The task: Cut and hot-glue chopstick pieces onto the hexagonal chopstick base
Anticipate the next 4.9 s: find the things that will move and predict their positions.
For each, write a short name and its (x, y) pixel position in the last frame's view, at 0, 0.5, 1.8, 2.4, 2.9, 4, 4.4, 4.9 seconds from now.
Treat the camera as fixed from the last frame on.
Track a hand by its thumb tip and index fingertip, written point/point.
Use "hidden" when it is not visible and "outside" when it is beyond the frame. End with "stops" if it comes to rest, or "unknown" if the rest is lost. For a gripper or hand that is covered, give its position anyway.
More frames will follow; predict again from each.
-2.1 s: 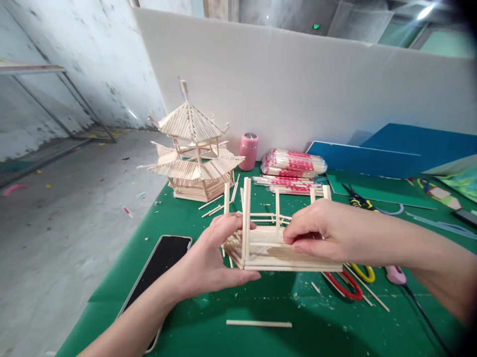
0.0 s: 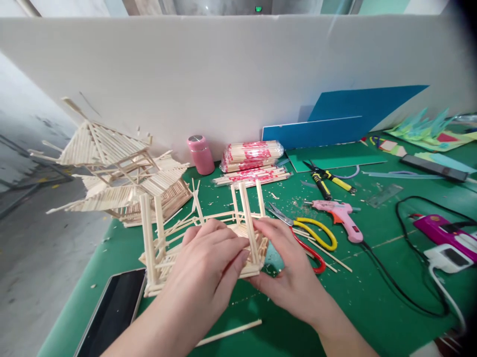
left hand: (247, 251)/(249, 267) (245, 252)/(245, 267) (241, 256)/(245, 272) (240, 253)/(244, 273) (237, 257)/(241, 277) (171, 271)/(183, 245) (166, 269)/(175, 244) (174, 272)/(185, 245)
right hand: (249, 271)/(250, 225) (244, 273)/(247, 226) (247, 274)/(247, 227) (246, 272)/(247, 227) (246, 273)/(247, 227) (225, 278)/(245, 210) (265, 278)/(273, 229) (258, 285)/(268, 242)

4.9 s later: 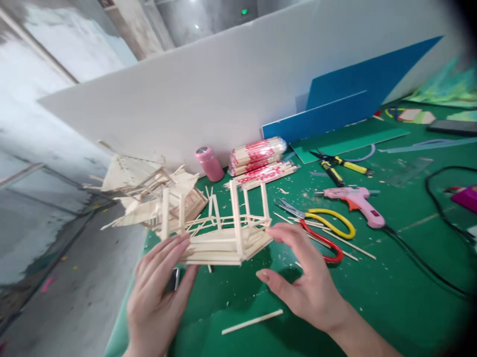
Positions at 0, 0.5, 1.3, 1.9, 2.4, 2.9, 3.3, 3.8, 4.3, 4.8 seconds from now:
hexagonal chopstick base with posts: (218, 240) (210, 250) (212, 243) (209, 244) (218, 245) (211, 248) (220, 243) (218, 236) (223, 235) (224, 234)
left hand: (192, 266)/(195, 242) (193, 268)/(167, 246) (188, 266)/(185, 244) (190, 267)/(148, 239) (151, 273)/(154, 301) (187, 272)/(179, 254) (227, 265)/(221, 239) (233, 261)/(241, 239) (227, 252)/(239, 250) (223, 255)/(237, 253)
right hand: (262, 272)/(266, 234) (246, 258)/(252, 204) (256, 250)/(241, 225) (259, 251)/(246, 218) (257, 251)/(248, 215) (257, 256)/(247, 222) (255, 261)/(243, 228) (241, 267)/(245, 208) (238, 273)/(239, 218) (238, 273)/(238, 221)

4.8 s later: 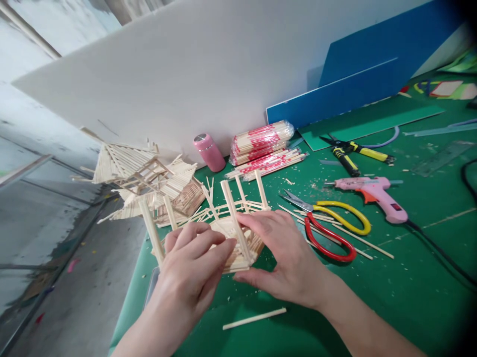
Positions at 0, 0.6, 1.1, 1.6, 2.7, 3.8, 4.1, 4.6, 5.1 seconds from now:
hexagonal chopstick base with posts: (221, 234) (220, 232) (218, 233) (209, 248) (203, 248) (195, 261) (196, 259) (203, 256) (210, 251)
left hand: (220, 257)/(236, 255) (223, 255)/(238, 254) (222, 259)/(235, 244) (172, 284)/(157, 265) (171, 281)/(159, 271) (182, 293)/(196, 267) (181, 295)/(190, 264) (198, 285)/(206, 270) (216, 272)/(224, 265)
right hand: (236, 279)/(236, 220) (236, 279)/(235, 220) (235, 278)/(234, 222) (247, 263)/(244, 215) (235, 277)/(235, 222) (284, 251)/(282, 228) (279, 254)/(275, 233) (279, 254)/(276, 231) (282, 252)/(279, 230)

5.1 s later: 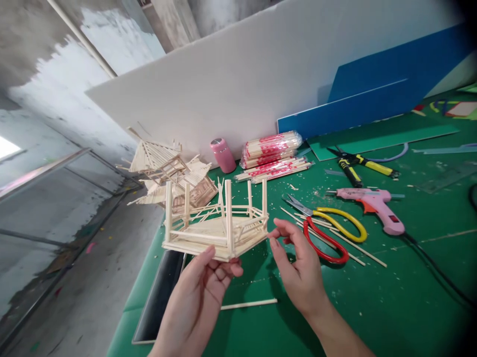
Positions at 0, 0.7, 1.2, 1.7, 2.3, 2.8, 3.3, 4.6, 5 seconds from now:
hexagonal chopstick base with posts: (216, 231) (223, 241) (209, 244) (211, 238) (204, 237) (209, 234) (213, 229) (217, 225) (217, 224)
left hand: (219, 248)/(226, 243) (246, 260)/(252, 263) (226, 259)/(243, 244) unknown
right hand: (276, 242)/(275, 223) (283, 256)/(284, 232) (209, 274)/(197, 252) (213, 263)/(208, 256) (208, 258)/(204, 248) (203, 260)/(202, 251) (205, 260)/(207, 259) (209, 249)/(198, 251) (208, 249)/(199, 250)

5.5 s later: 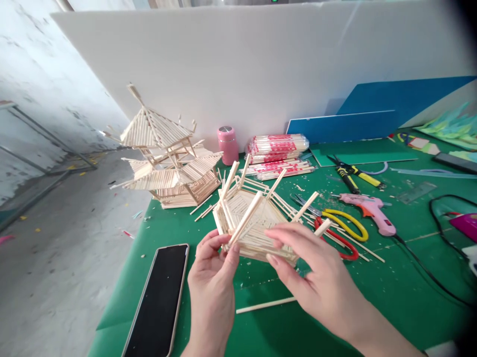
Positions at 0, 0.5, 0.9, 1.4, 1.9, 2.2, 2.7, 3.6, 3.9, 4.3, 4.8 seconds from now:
hexagonal chopstick base with posts: (255, 220) (265, 223) (264, 216) (255, 213) (254, 214) (257, 218) (255, 223) (255, 227) stops
left hand: (238, 243)/(229, 238) (244, 235)/(234, 230) (235, 239)/(226, 229) (221, 251)/(207, 231) (232, 255)/(220, 244) (230, 243)/(220, 237) (230, 252)/(225, 247) (228, 255)/(227, 252) (225, 255)/(227, 256) (222, 254)/(226, 258) (225, 258)/(226, 256)
right hand: (278, 260)/(266, 244) (296, 266)/(309, 234) (302, 244)/(302, 230) (295, 229)/(296, 217) (296, 230)/(297, 218) (298, 237)/(298, 225) (300, 243)/(301, 230) (300, 253)/(299, 233) (301, 255)/(299, 234) stops

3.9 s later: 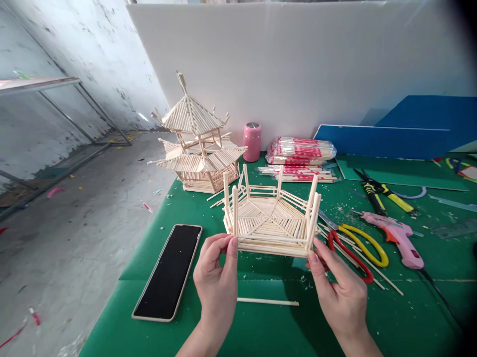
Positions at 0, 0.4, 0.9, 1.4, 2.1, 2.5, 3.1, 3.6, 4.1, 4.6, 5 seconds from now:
cut chopstick piece: (267, 301) (267, 301) (267, 301) (267, 301) (267, 301) (267, 301) (267, 301) (267, 301) (276, 306) (279, 277) (271, 273)
left hand: (237, 242)/(238, 243) (235, 241)/(237, 246) (237, 245)/(238, 243) (236, 242)/(236, 244) (235, 246)/(236, 244) (243, 258)/(242, 253) (242, 277)/(243, 260) (256, 324)/(253, 337) (257, 310)/(264, 308) (281, 298)/(281, 292) (274, 271)/(276, 271)
right hand: (311, 261)/(314, 239) (310, 263)/(313, 242) (309, 263)/(312, 241) (309, 265)/(312, 244) (310, 266)/(312, 243) (314, 271)/(311, 248) (313, 280)/(305, 261) (349, 307)/(347, 285) (296, 312)/(283, 295) (306, 290)/(293, 280) (316, 282)/(313, 266)

